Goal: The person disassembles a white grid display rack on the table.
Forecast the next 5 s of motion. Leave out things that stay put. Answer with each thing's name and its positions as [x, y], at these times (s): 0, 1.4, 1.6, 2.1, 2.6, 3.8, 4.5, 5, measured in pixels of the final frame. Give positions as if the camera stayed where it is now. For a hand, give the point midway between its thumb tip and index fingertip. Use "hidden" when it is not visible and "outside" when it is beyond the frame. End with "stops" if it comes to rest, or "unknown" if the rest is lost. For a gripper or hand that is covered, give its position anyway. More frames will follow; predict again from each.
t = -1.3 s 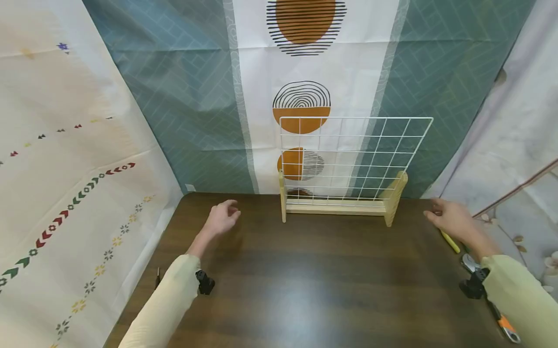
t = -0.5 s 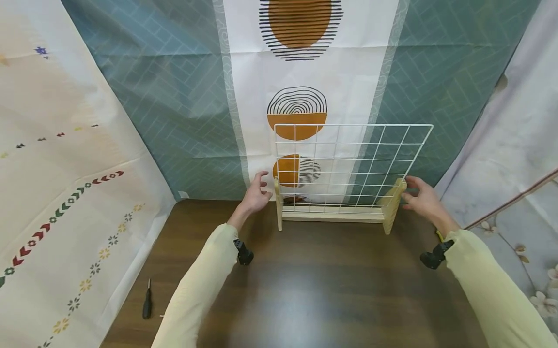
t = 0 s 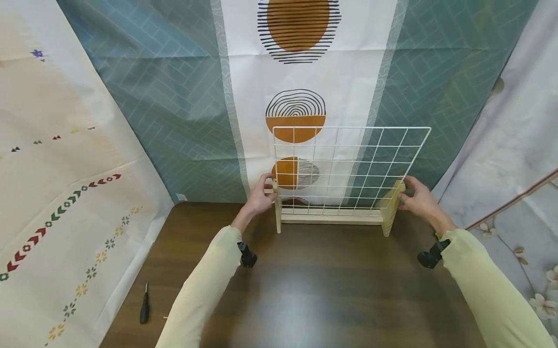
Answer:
white wire grid panel: [341, 174] [341, 177] [341, 178] [339, 180] [339, 183] [335, 189] [334, 192] [334, 195]
wooden rack base: [333, 217] [333, 218] [332, 219] [331, 223] [331, 225] [328, 231] [327, 235] [326, 238]
left hand: [273, 185] [273, 188] [272, 189] [271, 192] [269, 196] [264, 204] [262, 210] [261, 213]
right hand: [396, 186] [396, 188] [396, 188] [396, 190] [395, 192] [393, 198] [393, 201] [393, 203]

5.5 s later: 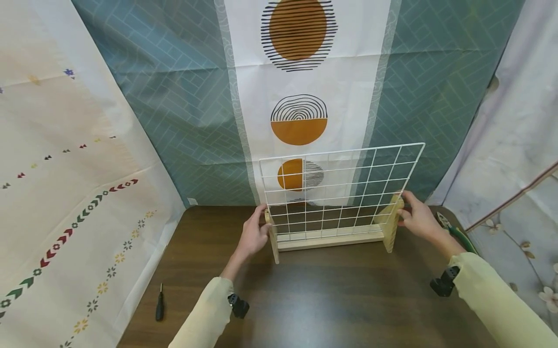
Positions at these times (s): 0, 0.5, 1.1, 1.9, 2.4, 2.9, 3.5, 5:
white wire grid panel: [337, 196] [336, 199] [335, 201] [333, 205] [332, 206] [330, 209] [328, 211] [320, 216]
wooden rack base: [331, 238] [331, 240] [330, 242] [329, 246] [327, 248] [326, 250] [325, 251] [319, 256]
left hand: [267, 216] [266, 218] [264, 221] [262, 226] [260, 228] [258, 230] [256, 233] [248, 240]
right hand: [395, 202] [395, 204] [394, 205] [393, 208] [392, 211] [390, 212] [388, 214] [382, 218]

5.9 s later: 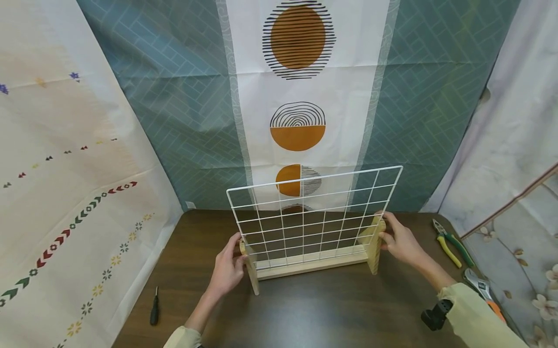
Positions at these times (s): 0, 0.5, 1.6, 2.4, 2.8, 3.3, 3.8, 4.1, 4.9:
white wire grid panel: [314, 222] [311, 224] [304, 227] [300, 228] [296, 230] [292, 230] [286, 231] [284, 232] [279, 233]
wooden rack base: [313, 262] [311, 264] [306, 267] [302, 269] [299, 269] [295, 269] [292, 270] [289, 271] [285, 271]
left hand: [241, 246] [239, 247] [232, 253] [227, 257] [224, 259] [220, 262] [214, 265] [212, 267] [207, 270]
right hand: [376, 225] [373, 226] [367, 227] [362, 227] [359, 227] [354, 226] [348, 225] [346, 223] [340, 222]

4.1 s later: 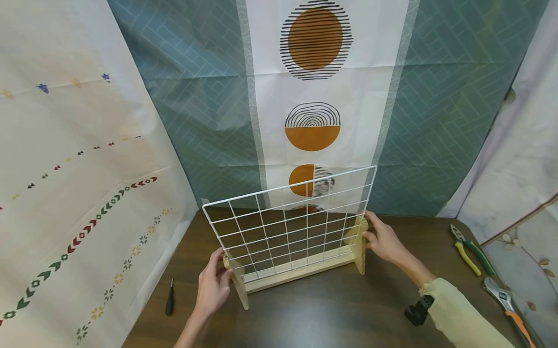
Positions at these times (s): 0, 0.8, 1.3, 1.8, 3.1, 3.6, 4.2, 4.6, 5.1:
white wire grid panel: [296, 230] [291, 231] [286, 232] [284, 234] [280, 232] [280, 232] [280, 232] [281, 230] [280, 226]
wooden rack base: [301, 269] [296, 269] [292, 270] [290, 271] stops
left hand: [226, 261] [221, 264] [216, 268] stops
right hand: [359, 224] [352, 222] [346, 223] [343, 222] [282, 238] [277, 231] [278, 228] [278, 225] [278, 223]

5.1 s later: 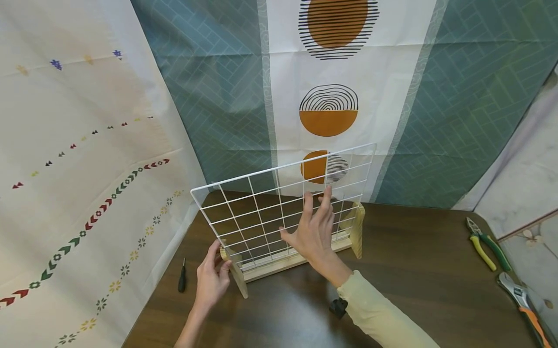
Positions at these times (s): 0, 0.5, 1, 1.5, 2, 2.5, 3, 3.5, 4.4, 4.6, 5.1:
white wire grid panel: [292, 214] [289, 208] [291, 203] [290, 198] [289, 194] [289, 189] [288, 185] [287, 180] [285, 169] [285, 168] [299, 164]
right hand: [290, 211] [287, 207] [287, 202] [287, 199] [287, 194] [286, 190] [285, 186] [285, 182] [284, 171] [285, 169] [304, 164]

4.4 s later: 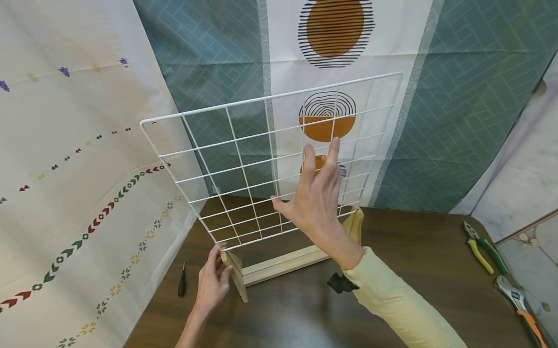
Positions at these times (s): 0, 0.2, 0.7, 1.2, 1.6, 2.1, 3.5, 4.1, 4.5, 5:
white wire grid panel: [285, 172] [285, 170] [299, 166] [337, 171] [361, 179] [386, 187] [391, 197] stops
wooden rack base: [297, 261] [297, 261] [297, 261] [297, 261] [297, 260] [295, 260] [290, 259] [287, 256] [284, 254] [282, 253]
left hand: [226, 256] [226, 257] [227, 257] [227, 258] [226, 259] [225, 262] [224, 269] [222, 271] stops
right hand: [284, 173] [285, 171] [303, 167] [338, 171] [360, 177] [380, 186] [385, 196] stops

